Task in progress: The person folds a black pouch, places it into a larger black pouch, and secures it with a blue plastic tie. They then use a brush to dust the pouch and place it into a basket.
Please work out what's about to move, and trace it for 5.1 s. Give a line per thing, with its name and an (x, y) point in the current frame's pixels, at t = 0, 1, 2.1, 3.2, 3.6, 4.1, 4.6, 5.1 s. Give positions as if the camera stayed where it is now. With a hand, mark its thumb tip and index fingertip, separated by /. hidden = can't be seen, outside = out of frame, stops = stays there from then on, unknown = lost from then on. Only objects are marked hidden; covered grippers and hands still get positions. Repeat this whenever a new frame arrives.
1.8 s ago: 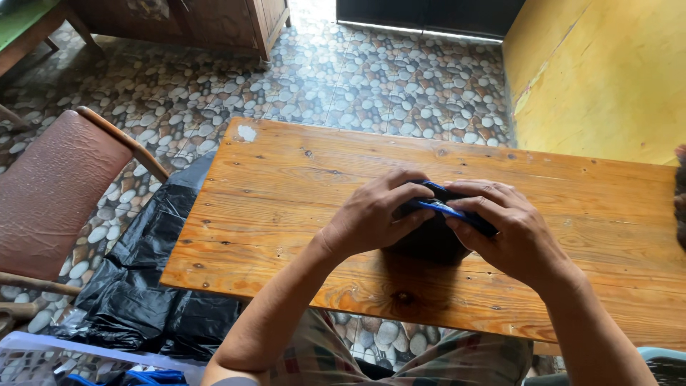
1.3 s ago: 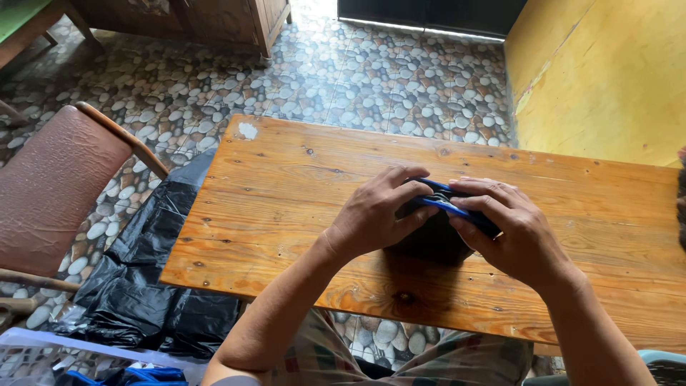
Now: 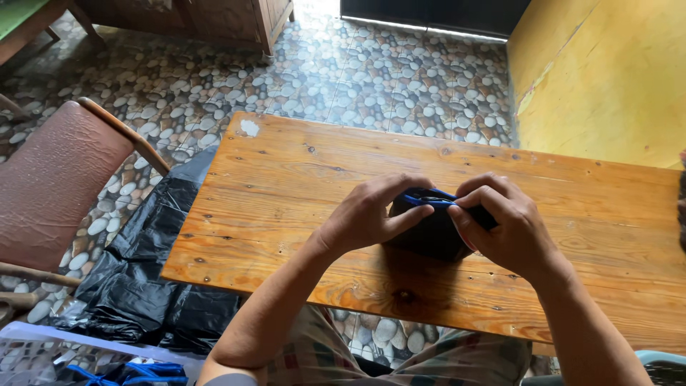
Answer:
left hand: (427, 211)/(434, 185) (429, 215)/(429, 200) (427, 210)/(427, 197) (428, 209)/(428, 198) (421, 208)/(415, 183) (420, 208)/(413, 186) (418, 206)/(411, 200) (419, 208)/(421, 195)
right hand: (453, 210)/(460, 206) (452, 211)/(457, 209) (442, 213)/(444, 206) (436, 207)/(437, 199) stops

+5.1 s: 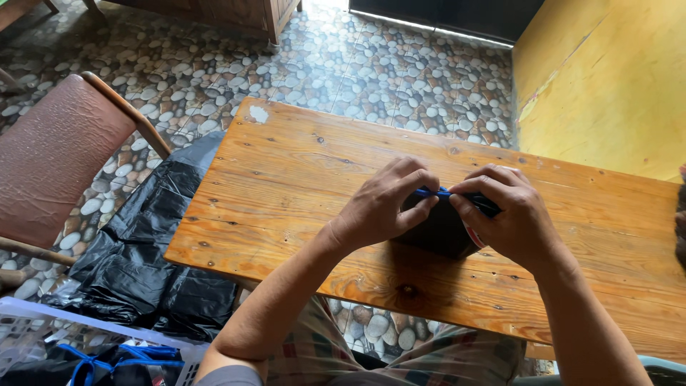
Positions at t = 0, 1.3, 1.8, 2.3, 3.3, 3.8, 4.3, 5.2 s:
left hand: (435, 202)/(438, 190) (436, 201)/(429, 187) (438, 200)/(433, 187) (438, 199)/(435, 181) (435, 206)/(432, 166) (435, 192)/(438, 182) (430, 194)/(435, 183) (426, 207)/(425, 202)
right hand: (453, 201)/(455, 192) (446, 199)/(449, 187) (447, 198)/(451, 187) (442, 197)/(448, 183) (451, 188)/(452, 181) (449, 191)/(450, 180) (414, 198)/(389, 187) (402, 206)/(415, 197)

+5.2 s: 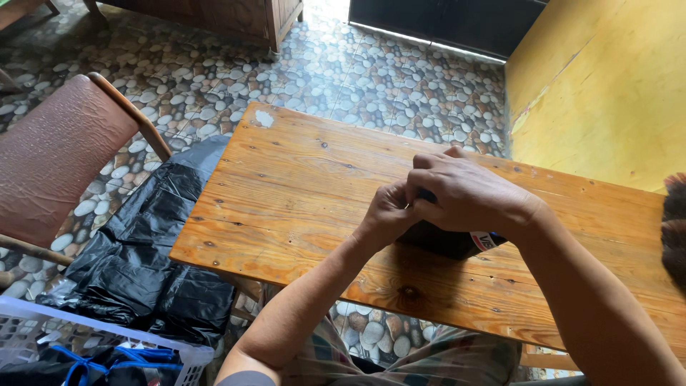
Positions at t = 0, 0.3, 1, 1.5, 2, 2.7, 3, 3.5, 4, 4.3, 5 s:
black pouch with blue trim: (445, 231) (445, 228) (462, 224) (445, 218) (429, 207) (437, 205) (436, 202) (437, 205) stops
left hand: (428, 210)/(428, 206) (435, 206)/(432, 201) (435, 207)/(435, 192) (440, 195)/(441, 177) (424, 202)/(429, 173) (436, 199)/(441, 182) (435, 196)/(434, 187) (439, 196)/(446, 176) (437, 199)/(435, 189) (437, 197)/(435, 189) (439, 207)/(440, 192)
right hand: (407, 208)/(419, 200) (414, 200)/(421, 192) (427, 194)/(430, 187) (452, 187)/(449, 174) (453, 209)/(453, 197) (451, 201)/(455, 186) (451, 200)/(453, 189) (451, 201)/(454, 198) (452, 201)/(452, 197) (451, 200)/(453, 189) (448, 202)/(449, 198)

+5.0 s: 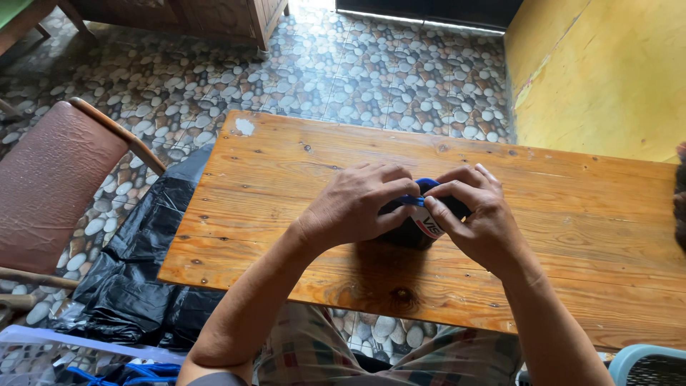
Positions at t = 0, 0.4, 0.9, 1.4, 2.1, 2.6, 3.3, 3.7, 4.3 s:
left hand: (415, 212)/(415, 196) (416, 213)/(408, 197) (415, 209)/(407, 195) (411, 206)/(409, 188) (412, 210)/(405, 193) (412, 209)/(402, 196) (414, 210)/(402, 197) (402, 203)/(406, 178) (391, 194)/(394, 188)

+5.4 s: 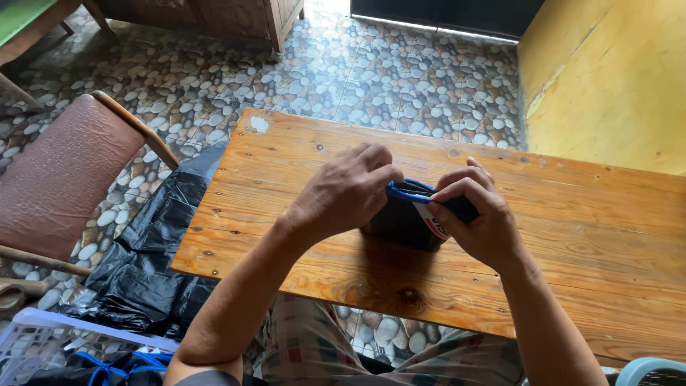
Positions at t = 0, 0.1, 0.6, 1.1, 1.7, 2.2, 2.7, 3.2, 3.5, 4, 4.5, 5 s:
black pouch with blue trim: (416, 214) (417, 216) (419, 216) (416, 217) (415, 215) (421, 196) (430, 182) (422, 183) (425, 183) (426, 183) (423, 182) (419, 182)
left hand: (386, 183)/(392, 182) (400, 193)/(399, 185) (411, 200)/(402, 191) (409, 197)/(400, 192) (411, 195)/(404, 192) (424, 165)/(420, 158) (426, 171)/(429, 150) (424, 177)/(423, 154) (423, 177)/(425, 161) (423, 175)/(420, 164) (415, 174)/(418, 162) (401, 160)/(406, 154)
right hand: (429, 206)/(437, 200) (428, 206)/(436, 199) (427, 207)/(436, 201) (422, 203)/(427, 196) (421, 200)/(427, 195) (435, 166)/(437, 155) (437, 178)/(443, 161) (439, 173)/(443, 161) (439, 172)/(445, 162) (436, 172)/(437, 168) stops

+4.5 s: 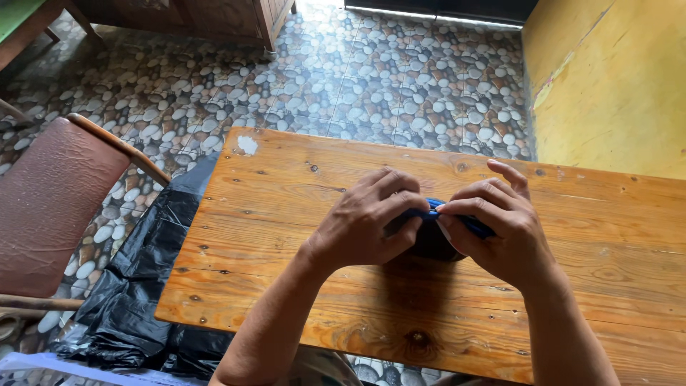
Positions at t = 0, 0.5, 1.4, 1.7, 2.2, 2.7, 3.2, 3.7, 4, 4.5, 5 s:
black pouch with blue trim: (432, 229) (427, 229) (433, 230) (432, 229) (431, 230) (427, 230) (427, 229) (424, 228) (425, 228) (415, 229) (410, 229)
left hand: (422, 220)/(426, 207) (405, 204)/(412, 197) (403, 197)/(418, 198) (407, 190)/(419, 201) (407, 190)/(417, 201) (410, 192)/(421, 200) (411, 195)/(424, 193) (410, 200)/(419, 199) (418, 222)/(411, 176) (422, 217)/(418, 196) (410, 211)/(413, 192)
right hand: (444, 214)/(444, 214) (443, 212)/(446, 209) (444, 211)/(447, 207) (445, 208)/(446, 206) (443, 210)/(446, 205) (438, 220)/(443, 209) (439, 216)/(444, 207) (433, 217)/(435, 197) (430, 216)/(432, 202) (428, 220)/(426, 199) (394, 215)/(393, 193)

